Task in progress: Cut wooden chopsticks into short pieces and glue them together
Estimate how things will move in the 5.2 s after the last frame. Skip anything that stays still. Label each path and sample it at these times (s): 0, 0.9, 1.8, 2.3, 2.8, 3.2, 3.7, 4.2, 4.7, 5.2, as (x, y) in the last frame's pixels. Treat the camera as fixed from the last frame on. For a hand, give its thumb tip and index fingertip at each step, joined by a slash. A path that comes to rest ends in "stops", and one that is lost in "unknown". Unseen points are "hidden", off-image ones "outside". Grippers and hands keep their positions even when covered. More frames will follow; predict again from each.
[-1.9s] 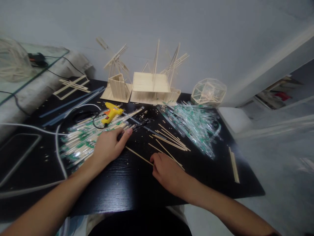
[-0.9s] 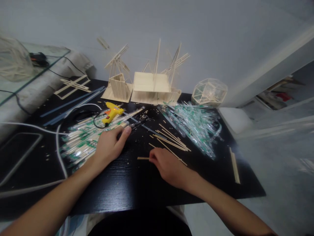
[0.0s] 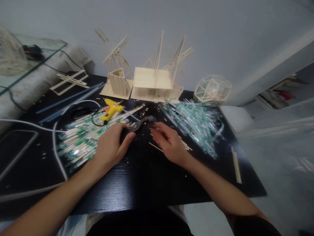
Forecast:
black cutting pliers: (137, 126) (136, 129) (137, 132) (137, 129) (138, 132) (141, 135) stops
wooden chopstick: (163, 136) (161, 140) (164, 152) (162, 151) (162, 157) (163, 157) (164, 159) (165, 158) (164, 157) (163, 159)
left hand: (132, 132)/(128, 129) (134, 132)/(127, 139) (133, 137)/(131, 136) (133, 133)/(126, 142) (136, 133)/(126, 145) (137, 138)/(132, 139) (135, 141)/(136, 138) (136, 139)/(132, 143) (139, 137)/(129, 147) (140, 137)/(127, 149)
right hand: (152, 131)/(146, 129) (152, 131)/(148, 130) (151, 135)/(147, 139) (150, 132)/(147, 135) (149, 136)/(147, 137) (152, 141)/(151, 144) (154, 142)/(149, 149) (155, 141)/(149, 147) (153, 139)/(149, 143) (152, 139)/(149, 144)

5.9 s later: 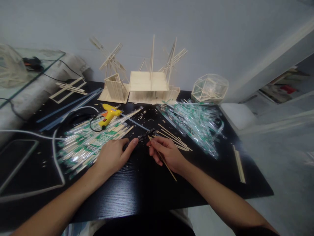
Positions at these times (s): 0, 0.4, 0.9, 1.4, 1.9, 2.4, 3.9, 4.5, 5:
black cutting pliers: (139, 138) (138, 139) (133, 132) (134, 133) (139, 138) (139, 138) (138, 138) (139, 139) (140, 140)
wooden chopstick: (162, 159) (161, 158) (162, 158) (163, 161) (162, 162) (161, 148) stops
left hand: (136, 139)/(126, 154) (136, 139)/(127, 153) (130, 134)/(122, 147) (134, 137)/(125, 135) (141, 143)/(130, 133) (142, 144)/(129, 132) (141, 144)/(131, 134) (142, 145)/(133, 134) (143, 146)/(131, 135)
right hand: (151, 140)/(148, 146) (151, 140)/(148, 146) (152, 141)/(149, 147) (153, 138)/(149, 146) (153, 140)/(149, 146) (152, 142)/(149, 147) (153, 142)/(150, 151) stops

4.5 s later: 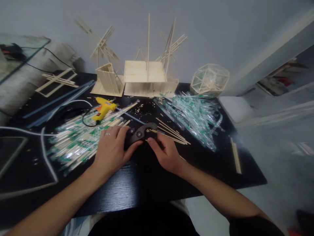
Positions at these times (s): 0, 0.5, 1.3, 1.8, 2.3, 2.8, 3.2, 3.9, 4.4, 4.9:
black cutting pliers: (136, 134) (137, 135) (120, 117) (120, 122) (92, 109) (119, 108) (145, 101) (140, 115) (140, 119) (132, 124)
wooden chopstick: (160, 143) (160, 144) (161, 153) (150, 128) (141, 137) (143, 140) (153, 131) (149, 133) stops
wooden chopstick: hidden hidden (161, 150) (161, 150) (161, 150) (162, 138) (156, 135) (151, 136) stops
left hand: (139, 140)/(129, 129) (140, 141)/(128, 130) (120, 125)/(124, 131) (130, 131)/(126, 140) (117, 119)/(114, 124) (137, 121)/(132, 124) (156, 116)/(150, 116) (153, 126)/(148, 125) (151, 127)/(147, 126) (123, 133)/(125, 115)
right hand: (148, 140)/(150, 147) (150, 137)/(150, 146) (151, 134)/(145, 135) (164, 121)/(168, 123) (161, 150)/(164, 148) (164, 140)/(157, 141) (151, 135)/(147, 131) (147, 141)/(146, 141) (146, 139)/(144, 141) (145, 139)/(142, 141)

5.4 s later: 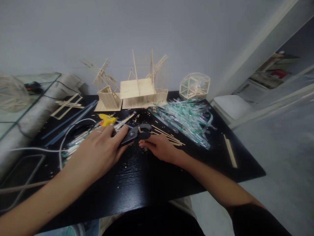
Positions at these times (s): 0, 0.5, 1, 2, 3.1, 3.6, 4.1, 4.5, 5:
black cutting pliers: (132, 134) (130, 134) (121, 130) (131, 144) (131, 139) (135, 140) (137, 141) (132, 136) (135, 139)
wooden chopstick: (143, 139) (143, 139) (156, 147) (151, 158) (150, 160) (147, 159) (149, 159) (151, 156) (152, 160)
wooden chopstick: (145, 142) (144, 142) (142, 141) hidden (152, 148) stops
left hand: (127, 142)/(126, 128) (110, 145)/(120, 135) (116, 135)/(116, 129) (133, 142)/(123, 153) (130, 138)/(124, 149) (132, 141)/(127, 150) (134, 142)/(128, 150) (129, 139)/(125, 144) (135, 143)/(126, 141)
right hand: (141, 144)/(140, 146) (141, 145)/(139, 147) (151, 147)/(152, 146) (143, 150)/(145, 151) (144, 147)/(143, 137) (145, 143)/(149, 134) (146, 143)/(147, 134) (146, 143)/(145, 138) (146, 146)/(144, 141)

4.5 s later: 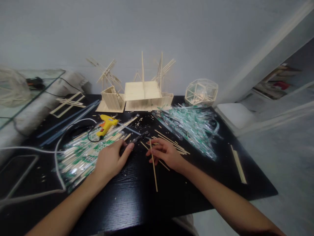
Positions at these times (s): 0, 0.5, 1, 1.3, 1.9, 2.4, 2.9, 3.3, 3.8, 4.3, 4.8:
black cutting pliers: (134, 141) (137, 145) (138, 145) (138, 144) (136, 143) (124, 137) (126, 140) (124, 131) (134, 141) (135, 144) (132, 141)
wooden chopstick: (154, 165) (155, 169) (157, 169) (158, 167) (159, 164) (159, 149) (158, 146) hidden hidden hidden hidden
pair of wooden chopsticks: hidden hidden hidden hidden hidden hidden hidden (121, 163) (129, 172) (144, 155) (154, 144)
clear and green plastic chopstick wrapper: hidden hidden hidden hidden hidden hidden hidden (120, 165) (128, 174) (143, 156) (153, 145)
left hand: (131, 144)/(126, 149) (137, 149)/(127, 145) (138, 150)/(128, 145) (137, 150)/(127, 148) (137, 149)/(129, 142) (121, 144)/(116, 144) (120, 147)/(117, 145) (132, 143)/(127, 152) (144, 155)/(140, 158) (145, 157)/(140, 162) (141, 155)/(138, 156)
right hand: (149, 150)/(148, 144) (149, 154)/(146, 147) (149, 153)/(149, 153) (150, 153)/(146, 150) (149, 155)/(145, 153) (152, 153)/(148, 151) (155, 147)/(151, 144) (160, 142)/(157, 134) (148, 152)/(149, 158) (161, 138)/(160, 141) (162, 138)/(162, 140)

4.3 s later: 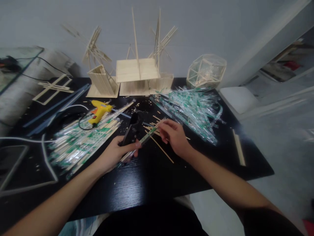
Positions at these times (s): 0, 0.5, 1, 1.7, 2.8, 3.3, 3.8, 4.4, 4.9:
black cutting pliers: (130, 131) (127, 128) (130, 131) (134, 134) (139, 138) (133, 135) (131, 133) (109, 118) (106, 117)
pair of wooden chopsticks: (141, 142) (152, 130) (157, 130) (157, 130) (158, 131) (156, 132) (151, 129) (182, 117) (161, 118)
clear and green plastic chopstick wrapper: (140, 143) (150, 132) (156, 130) (155, 131) (158, 130) (154, 129) (148, 128) (138, 115) (130, 111)
left hand: (142, 144)/(137, 149) (138, 142)/(135, 143) (140, 144)/(137, 145) (142, 147)/(137, 149) (146, 150)/(142, 154) (144, 148)/(135, 154) (141, 145)/(135, 149) (127, 130)/(122, 134) (123, 122)/(116, 129)
right hand: (159, 123)/(158, 127) (161, 124)/(161, 126) (159, 130)/(159, 132) (154, 133)/(157, 134) (145, 144)/(150, 139) (144, 142)/(145, 141) (148, 139)/(147, 135) (177, 109)/(180, 118) (160, 121)/(158, 122)

